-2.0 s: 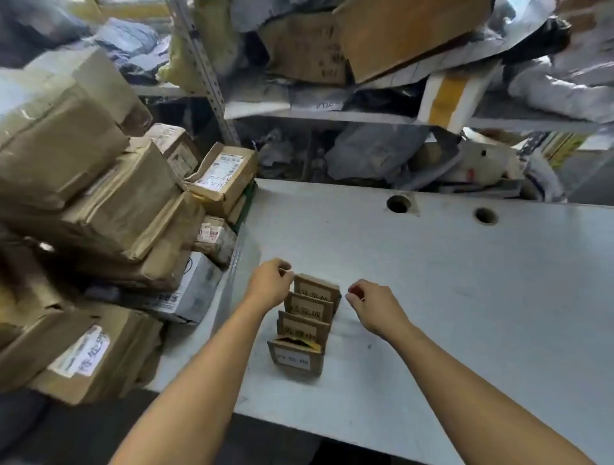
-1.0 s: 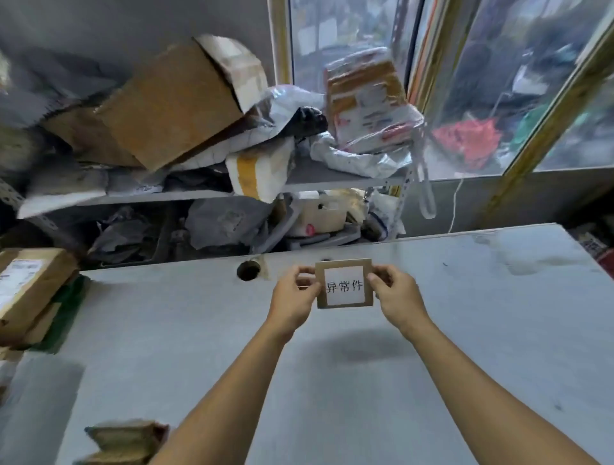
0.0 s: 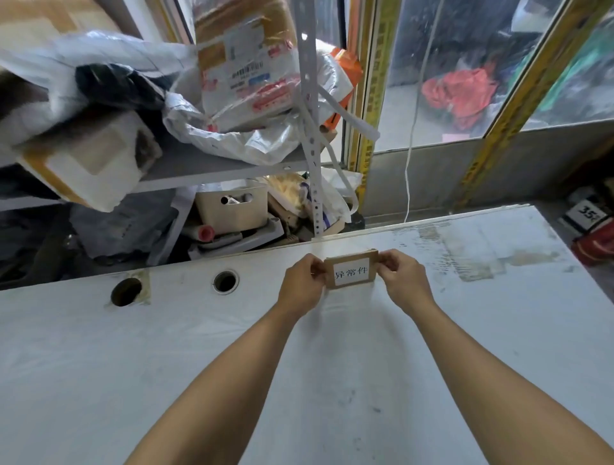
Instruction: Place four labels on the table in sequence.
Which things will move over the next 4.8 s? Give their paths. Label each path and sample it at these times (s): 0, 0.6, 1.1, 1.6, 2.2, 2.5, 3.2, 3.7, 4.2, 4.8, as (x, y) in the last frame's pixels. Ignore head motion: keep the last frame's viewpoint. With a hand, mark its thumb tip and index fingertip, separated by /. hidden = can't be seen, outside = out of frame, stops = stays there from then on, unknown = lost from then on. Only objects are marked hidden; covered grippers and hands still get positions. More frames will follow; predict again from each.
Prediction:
cardboard label 已完成: outside outside outside outside outside (55, 385) (244, 296) (248, 281) stops
left hand: (321, 275)/(323, 270) (268, 283)/(269, 277) outside outside outside (19, 380)/(27, 369) (221, 304)/(219, 302) (224, 289)/(224, 286) (225, 296)/(224, 290) (192, 299)/(190, 292)
right hand: (380, 264)/(374, 261) (337, 288)/(336, 282) (38, 406)/(44, 389) outside outside (102, 360)/(88, 364) (277, 287)/(272, 285) (278, 279)/(275, 274) (279, 285)/(276, 282) (265, 284)/(265, 273)

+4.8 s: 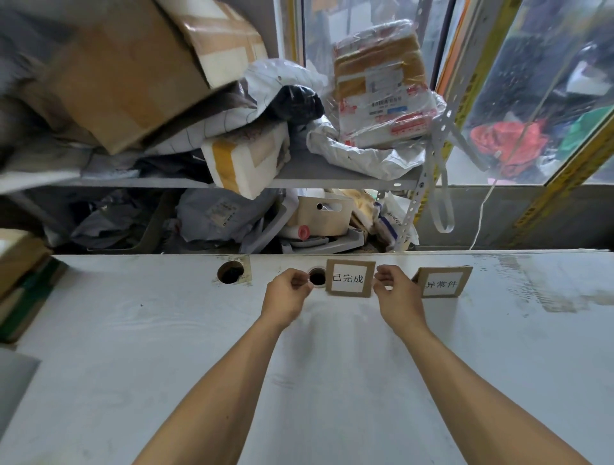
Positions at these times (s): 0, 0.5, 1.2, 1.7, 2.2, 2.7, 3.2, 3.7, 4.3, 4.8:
cardboard label 处理中: outside outside outside (26, 454) (213, 329) (251, 277) stops
left hand: (309, 283)/(307, 277) (207, 301)/(208, 292) outside/(2, 438) (29, 426)/(34, 407) (195, 327)/(196, 324) (229, 279)/(232, 272) (228, 284)/(229, 278) (218, 283)/(217, 274) (105, 331)/(114, 322) outside
right hand: (375, 280)/(375, 270) (253, 312)/(254, 300) outside (91, 423)/(82, 424) (250, 310)/(247, 300) (275, 281)/(274, 281) (272, 281)/(272, 278) (271, 284)/(274, 280) (161, 344)/(160, 338) outside

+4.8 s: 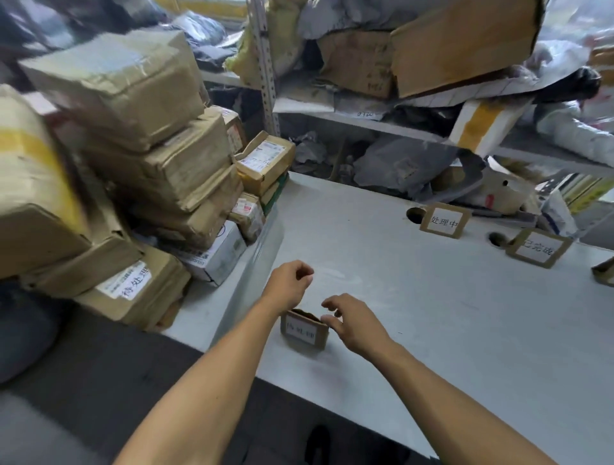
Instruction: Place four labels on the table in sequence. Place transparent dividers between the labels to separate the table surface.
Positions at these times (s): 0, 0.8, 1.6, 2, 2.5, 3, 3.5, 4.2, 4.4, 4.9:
cardboard label 待处理: (303, 329) (361, 236) (361, 205) stops
clear divider with black strip: hidden hidden hidden hidden hidden hidden hidden (245, 251) (236, 217) (300, 218)
clear divider with black strip: hidden hidden hidden hidden hidden hidden hidden (249, 250) (242, 219) (305, 220)
left hand: (309, 276)/(311, 273) (343, 231)/(348, 227) (342, 200)/(347, 198) (342, 204)/(344, 201) (338, 205)/(340, 205) (257, 230)/(255, 223) (244, 282)/(256, 266) (218, 251)/(229, 234) (216, 232)/(227, 211) (286, 237)/(296, 215)
right hand: (322, 314)/(322, 302) (387, 229)/(390, 220) (379, 210)/(375, 209) (383, 213)/(379, 211) (370, 214)/(368, 210) (289, 256)/(293, 251) (243, 274)/(258, 264) (242, 272)/(258, 269) (245, 269)/(260, 269) (310, 218)/(297, 220)

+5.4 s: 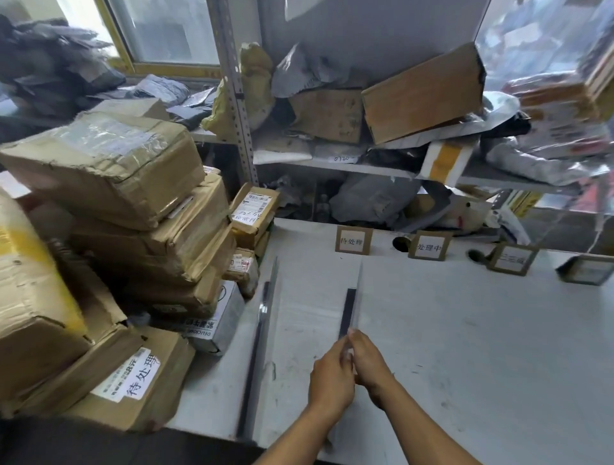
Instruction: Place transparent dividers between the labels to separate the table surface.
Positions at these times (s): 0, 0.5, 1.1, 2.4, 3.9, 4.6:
clear divider with black strip: (351, 337) (363, 343) (369, 346) (400, 280) (398, 297) (398, 297)
clear divider with black strip: (345, 337) (343, 342) (316, 336) (347, 329) (336, 355) (381, 367)
left hand: (346, 346)/(350, 330) (338, 341)/(337, 327) (341, 345)/(320, 317) (424, 308)/(407, 289) (305, 365)/(313, 369) (367, 380)/(361, 359)
right hand: (349, 328)/(340, 330) (371, 334)/(366, 330) (388, 314)/(389, 308) (411, 270)/(408, 271) (353, 356)/(359, 335) (398, 362)/(395, 341)

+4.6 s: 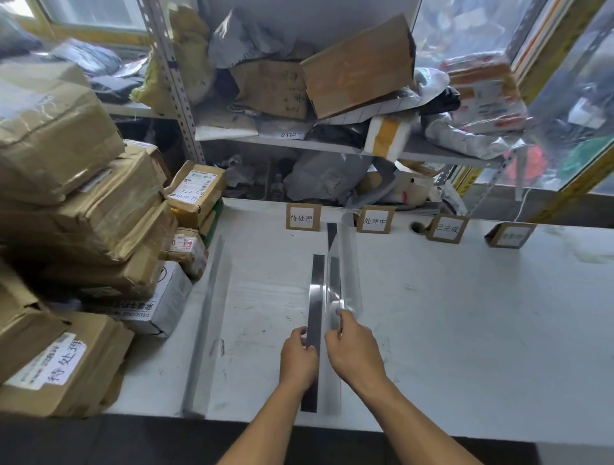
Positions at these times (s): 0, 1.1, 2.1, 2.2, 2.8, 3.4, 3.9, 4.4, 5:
clear divider with black strip: (321, 331) (346, 356) (343, 341) stops
clear divider with black strip: hidden hidden hidden hidden (214, 305) (201, 257) (337, 204) (428, 257) (411, 274)
left hand: (310, 345)/(306, 327) (336, 367)/(326, 348) (297, 307)/(291, 293) (276, 294)/(274, 281) (205, 311)/(213, 297) (186, 254)/(189, 238) (353, 197)/(353, 191) (461, 247)/(450, 229) (441, 255)/(430, 243)
right hand: (334, 325)/(334, 306) (359, 356)/(361, 337) (331, 296)/(344, 269) (305, 290)/(316, 263) (199, 298)/(213, 284) (216, 276)/(227, 269) (345, 182)/(344, 176) (451, 224)/(442, 217) (429, 238)/(422, 233)

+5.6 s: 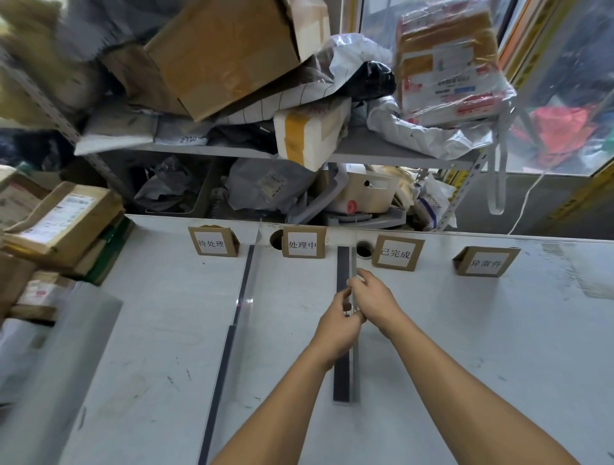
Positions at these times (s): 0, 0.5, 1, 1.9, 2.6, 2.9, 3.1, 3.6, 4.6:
clear divider with black strip: hidden hidden hidden (2, 419) outside outside outside (166, 400) outside
left hand: (363, 307)/(351, 287) (359, 313)/(342, 287) (229, 322)/(226, 294) outside/(18, 399) outside outside outside (152, 458)/(174, 386) outside/(352, 462)
right hand: (351, 279)/(356, 266) (352, 278)/(365, 264) (228, 294)/(251, 257) outside/(18, 404) outside/(34, 395) outside/(28, 398) outside/(23, 330) (180, 349)/(205, 300) (350, 447)/(353, 419)

